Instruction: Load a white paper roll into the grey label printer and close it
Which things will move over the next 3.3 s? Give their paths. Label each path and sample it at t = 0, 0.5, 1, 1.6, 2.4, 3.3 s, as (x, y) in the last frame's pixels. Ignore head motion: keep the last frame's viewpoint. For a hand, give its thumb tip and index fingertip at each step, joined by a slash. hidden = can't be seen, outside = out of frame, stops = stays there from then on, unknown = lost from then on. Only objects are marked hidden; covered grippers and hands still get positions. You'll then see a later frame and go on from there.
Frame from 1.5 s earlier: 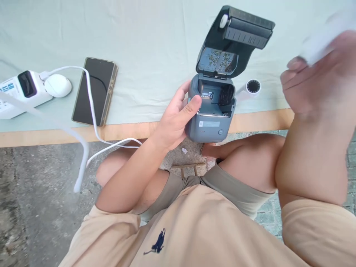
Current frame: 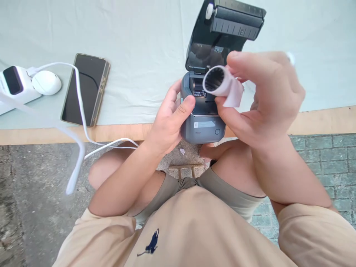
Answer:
grey label printer: (204, 110) (205, 109) (209, 109) (211, 108) stops
thin paper roll with wide black core: (222, 84) (205, 109) (214, 113) (214, 129) (215, 130) (216, 111)
left hand: (192, 90)/(198, 80) (198, 95)/(200, 84) (210, 122)/(202, 79) (207, 133)/(200, 82) (184, 84)/(210, 90) (200, 100)/(205, 79)
right hand: (230, 99)/(223, 67) (209, 124)/(210, 121) (244, 66)/(254, 27) (236, 111)/(232, 89) (230, 109)/(223, 73) (268, 61)/(270, 45)

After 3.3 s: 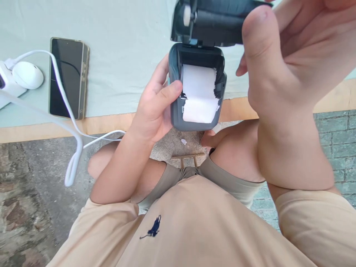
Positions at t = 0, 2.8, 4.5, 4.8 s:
thick white paper roll: hidden (213, 59) (201, 99) (203, 104)
thin paper roll with wide black core: (199, 88) (250, 64) stops
left hand: (181, 76)/(189, 51) (177, 81)/(187, 54) (196, 114)/(176, 51) (196, 121)/(176, 50)
right hand: (259, 4)/outside (213, 89)/(206, 34) unknown

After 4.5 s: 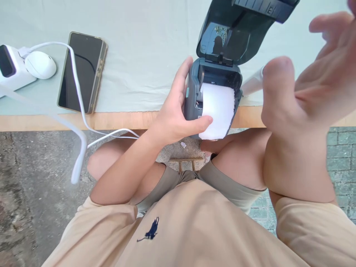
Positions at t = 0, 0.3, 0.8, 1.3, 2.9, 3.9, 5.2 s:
grey label printer: (214, 98) (216, 96) (217, 93) (216, 97) (215, 94) (208, 95) (202, 92)
thick white paper roll: (217, 104) (219, 109) (220, 121) (213, 128) (218, 95) hidden (312, 44)
left hand: (213, 118)/(196, 57) (212, 124)/(196, 56) (210, 116)/(199, 56) (211, 94)/(209, 74) (201, 91)/(214, 68) (202, 84)/(207, 70) (160, 57)/(173, 59)

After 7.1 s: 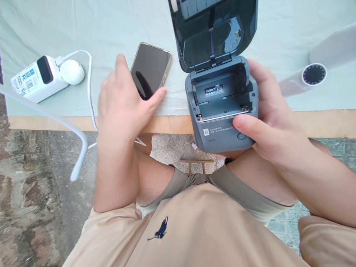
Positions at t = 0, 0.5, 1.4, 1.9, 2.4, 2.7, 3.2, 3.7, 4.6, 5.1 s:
black smartphone in clear case: (149, 73) (142, 90) (147, 90) (147, 90) (146, 89) (146, 89) (146, 89) (151, 84) (146, 85) (130, 52)

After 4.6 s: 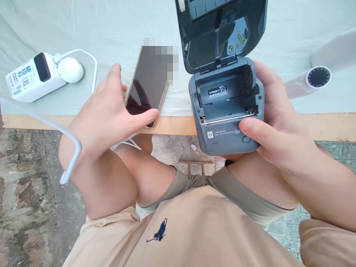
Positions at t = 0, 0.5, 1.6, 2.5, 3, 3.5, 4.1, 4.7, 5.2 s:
grey label printer: (227, 107) (227, 107) (203, 87) (226, 99) (231, 101) (230, 101) (231, 104) (231, 101) (235, 99)
thick white paper roll: (337, 50) (337, 50) (337, 50) hidden hidden (248, 98) (240, 108) (239, 128) (241, 126)
black smartphone in clear case: (149, 85) (133, 51) (115, 44) stops
left hand: (158, 114)/(126, 66) (149, 76)/(105, 33) (176, 62)/(192, 70) (212, 68)/(222, 65) (225, 70)/(224, 63) (221, 76)/(223, 52) (239, 98)/(222, 56) (241, 119)/(214, 50) (246, 124)/(206, 45)

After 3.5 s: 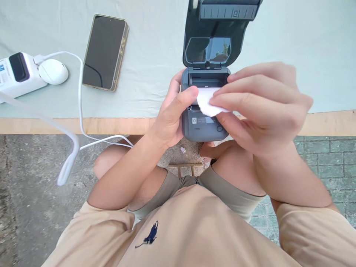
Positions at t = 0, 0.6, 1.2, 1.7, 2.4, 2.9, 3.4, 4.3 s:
grey label printer: (206, 104) (207, 106) (205, 103) (209, 102) (207, 104) (206, 102) (205, 96) (207, 101)
thick white paper roll: (211, 99) (209, 108) (210, 123) (212, 123) (208, 131) (208, 127) (207, 121) (210, 99)
left hand: (195, 84)/(198, 66) (210, 101)/(198, 69) (213, 117)/(192, 64) (216, 121)/(186, 59) (205, 97)/(196, 64) (176, 77)/(184, 59) (167, 74)/(203, 70) (193, 86)/(209, 84)
right hand: (219, 108)/(214, 106) (226, 97)/(235, 73) (217, 107)/(215, 106) (225, 106)/(230, 103) (217, 111)/(212, 91) (229, 91)/(222, 76) (227, 94)/(223, 71) (286, 32)/(267, 46)

